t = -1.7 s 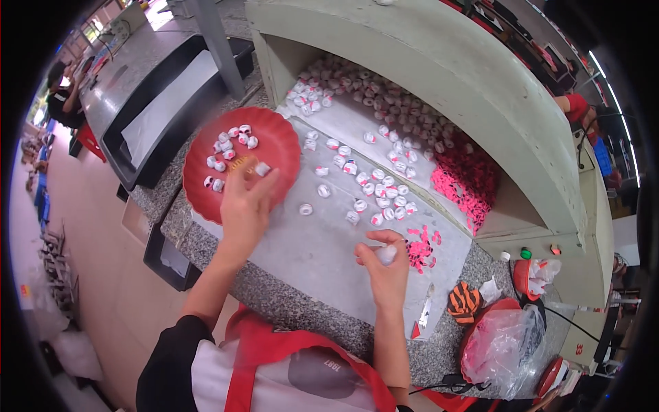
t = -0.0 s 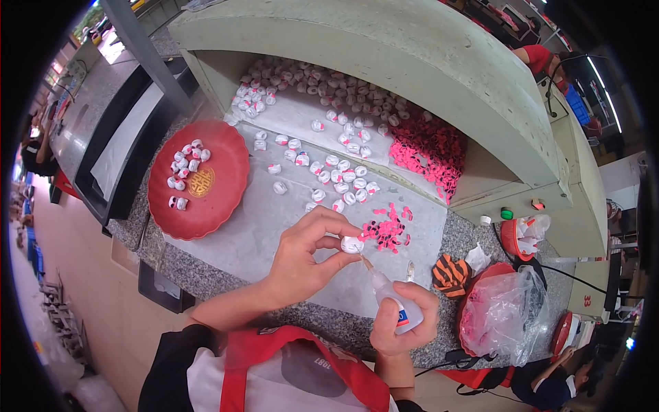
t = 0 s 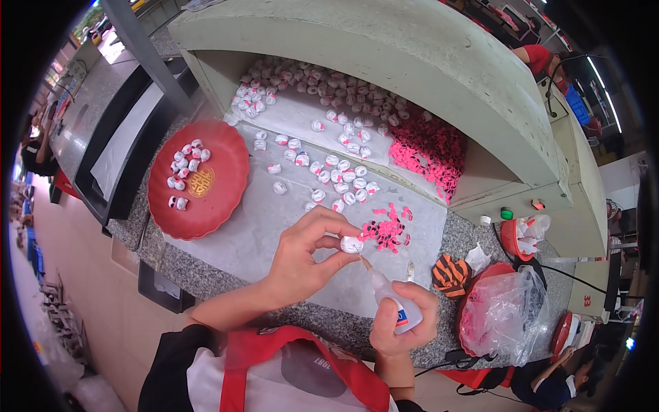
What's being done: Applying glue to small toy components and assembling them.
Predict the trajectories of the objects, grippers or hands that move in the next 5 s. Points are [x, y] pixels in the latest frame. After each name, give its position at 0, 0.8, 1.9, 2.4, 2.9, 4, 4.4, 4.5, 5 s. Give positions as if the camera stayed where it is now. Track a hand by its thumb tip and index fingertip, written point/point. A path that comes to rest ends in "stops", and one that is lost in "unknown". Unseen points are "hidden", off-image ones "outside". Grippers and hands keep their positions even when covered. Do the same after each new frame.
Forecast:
clear glue bottle: [396, 306] [397, 310] [393, 242] [378, 253] [422, 280] [409, 280] [405, 278] [406, 278] [396, 277]
white toy cat head: [352, 244] [352, 244] [331, 226] [348, 232] [362, 243] [379, 259] [376, 256] [374, 254] [359, 264]
pink toy sunglasses: hidden hidden hidden hidden [396, 262] [380, 261] [378, 258] [376, 254] [358, 255]
left hand: [350, 256]/[356, 232] [350, 261]/[354, 233] [331, 241]/[333, 212] [336, 244]/[341, 215] [351, 253]/[358, 224] [366, 265]/[381, 248] [367, 260]/[379, 241] [366, 256]/[375, 236] [345, 271]/[348, 252]
right hand: [382, 297]/[402, 284] [383, 301]/[402, 287] [378, 238]/[379, 237] [375, 258]/[384, 247] [398, 269]/[400, 261] [375, 270]/[386, 252] [376, 266]/[384, 255] [378, 265]/[387, 251] [361, 270]/[374, 255]

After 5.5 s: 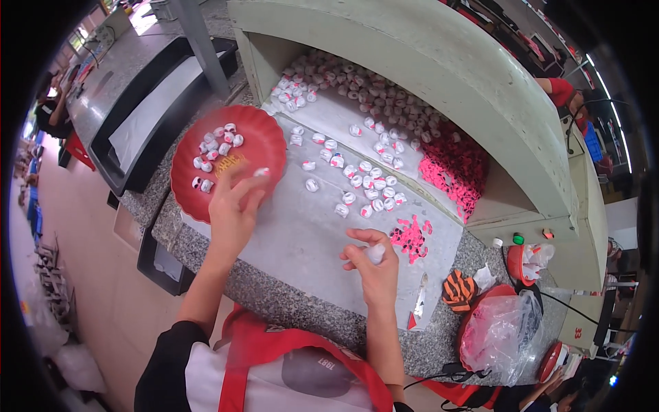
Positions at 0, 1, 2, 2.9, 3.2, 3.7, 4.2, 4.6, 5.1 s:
clear glue bottle: [376, 252] [417, 321] [413, 319] [432, 283] [395, 248] [431, 279] [416, 289] [419, 282] [426, 282]
white toy cat head: [312, 185] [388, 251] [383, 251] [366, 233] [363, 230] [376, 242] [381, 258] [381, 265] [384, 252]
pink toy sunglasses: hidden hidden hidden hidden hidden [412, 262] [386, 267] [390, 271] [397, 259]
left hand: [265, 193]/[267, 177] [377, 264]/[384, 237] [376, 262]/[381, 235] [365, 250]/[370, 213] [361, 246]/[366, 213] [375, 256]/[383, 228] [373, 267]/[392, 244] [375, 273]/[393, 255] [384, 260]/[397, 240]
right hand: [347, 248]/[358, 236] [401, 316]/[425, 302] [399, 312]/[420, 298] [425, 282]/[426, 274] [392, 248]/[398, 241] [419, 262]/[414, 254] [383, 279]/[396, 266] [382, 280]/[404, 261] [393, 269]/[405, 254]

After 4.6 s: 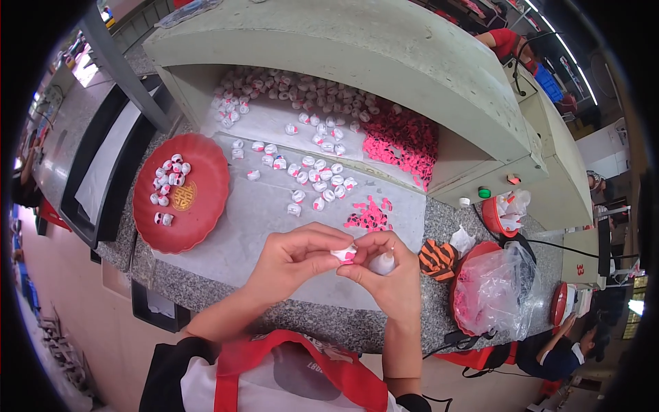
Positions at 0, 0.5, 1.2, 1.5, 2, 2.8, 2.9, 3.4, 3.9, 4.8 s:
clear glue bottle: [382, 263] [389, 261] [381, 263] [345, 247] [337, 250] [388, 296] [389, 296] [385, 295] [387, 293] [366, 231]
white toy cat head: [344, 253] [344, 241] [343, 248] [315, 242] [192, 195] stops
white toy cat head: [253, 175] [253, 175] [253, 175] [253, 175] [276, 192] [339, 238] [338, 237] [336, 234] [338, 233] [314, 221]
pink toy sunglasses: [348, 257] [352, 244] [343, 245] hidden hidden hidden hidden hidden hidden hidden
left hand: [332, 263]/[345, 241] [339, 248]/[348, 226] [331, 261]/[332, 240] [301, 256]/[297, 238] [251, 176]/[255, 163] [337, 252]/[327, 227] [336, 251]/[327, 226] [333, 248]/[327, 224] [332, 250]/[323, 223] [312, 238]/[309, 208]
right hand: [344, 268]/[362, 244] [353, 255]/[360, 238] [346, 256]/[354, 242] [314, 245]/[317, 236] [318, 257]/[330, 234] [373, 297]/[392, 278] [377, 296]/[392, 278] [371, 288]/[389, 272] [374, 288]/[392, 272] [354, 229]/[358, 221]

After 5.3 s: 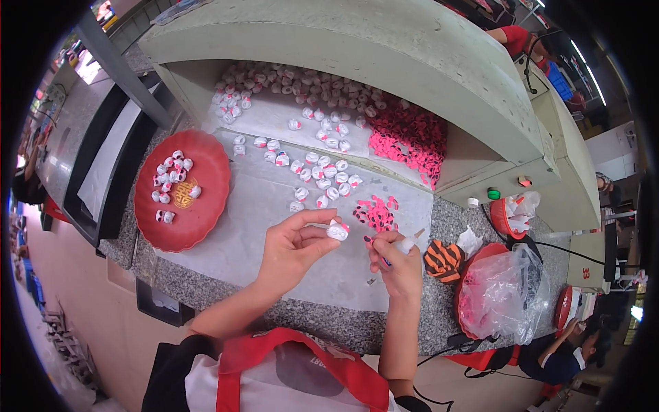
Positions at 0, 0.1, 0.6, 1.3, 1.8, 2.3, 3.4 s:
clear glue bottle: [399, 249] [402, 260] [391, 268] [382, 261] [338, 252] [374, 256] [395, 308]
white toy cat head: [338, 231] [342, 233] [350, 248] [340, 244] [289, 237] hidden [208, 204]
white toy cat head: [301, 193] [301, 193] [301, 193] [301, 193] [301, 193] [301, 193] [339, 243]
pink toy sunglasses: [369, 241] [362, 252] [348, 253] [349, 247] [304, 239] hidden hidden
left hand: [333, 242]/[334, 215] [336, 246]/[338, 218] [339, 261]/[345, 236] [336, 253]/[346, 233] [294, 247]/[300, 229] [227, 183]/[228, 164] [341, 258]/[343, 230]
right hand: [377, 241]/[376, 238] [369, 254]/[371, 248] [356, 256]/[366, 247] [349, 256]/[356, 243] [309, 246]/[311, 239] [350, 248]/[356, 235] [379, 304]/[392, 287]

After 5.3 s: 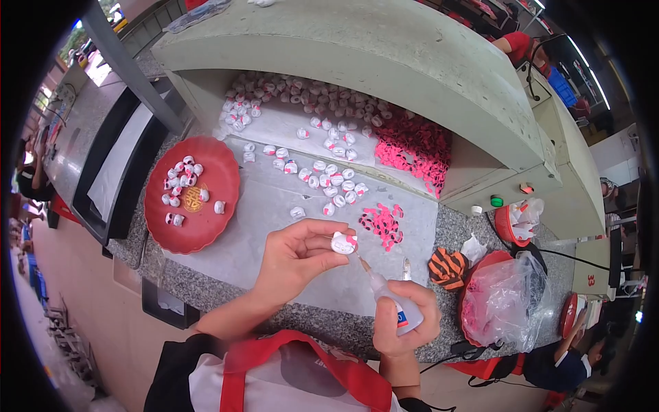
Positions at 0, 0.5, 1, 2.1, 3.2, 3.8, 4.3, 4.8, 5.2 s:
clear glue bottle: [396, 306] [400, 233] [399, 252] [392, 263] [382, 270] [391, 266] [389, 266] [376, 261] [342, 240]
white toy cat head: [344, 243] [335, 220] [343, 230] [354, 247] [346, 234] [354, 241] [350, 240] [334, 251] [213, 188]
pink toy sunglasses: hidden hidden [372, 228] [360, 250] [351, 236] [359, 244] [352, 239] hidden hidden
left hand: [341, 258]/[343, 226] [333, 236]/[334, 208] [339, 244]/[341, 215] [345, 256]/[356, 236] [339, 242]/[344, 223] [347, 249]/[356, 227] [340, 243]/[348, 222] [328, 263]/[332, 243] [230, 197]/[225, 183]
right hand: [381, 296]/[398, 283] [394, 232]/[392, 226] [370, 241]/[376, 233] [355, 262]/[367, 244] [354, 247]/[365, 246] [361, 252]/[368, 244] [359, 255]/[369, 239] [341, 253]/[347, 244] [318, 238]/[325, 227]

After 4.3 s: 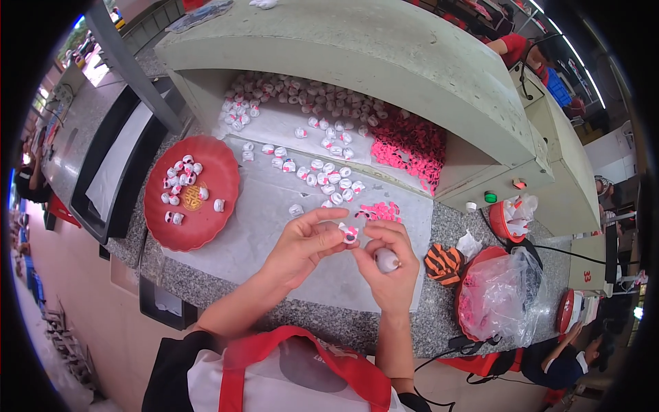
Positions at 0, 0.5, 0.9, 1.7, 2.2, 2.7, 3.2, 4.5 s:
clear glue bottle: [386, 260] [374, 255] [340, 236] [410, 255] [408, 263] [404, 304] [398, 300] [398, 305]
white toy cat head: [348, 234] [333, 245] [212, 186] [207, 161] stops
white toy cat head: [303, 173] [303, 173] [303, 173] [310, 183] [339, 220] [355, 235] [352, 239] [350, 240]
left hand: [338, 238]/[346, 217] [327, 258]/[330, 237] [229, 195]/[225, 181] [306, 197]/[314, 187] [333, 220]/[339, 211] [350, 248]/[353, 216] [347, 252]/[352, 223] [342, 252]/[348, 221]
right hand: [357, 249]/[367, 234] [340, 248]/[345, 238] [316, 235]/[323, 224] [400, 258]/[416, 241] [401, 265]/[413, 247] [391, 300]/[409, 283] [382, 295]/[400, 279] [382, 298]/[402, 285]

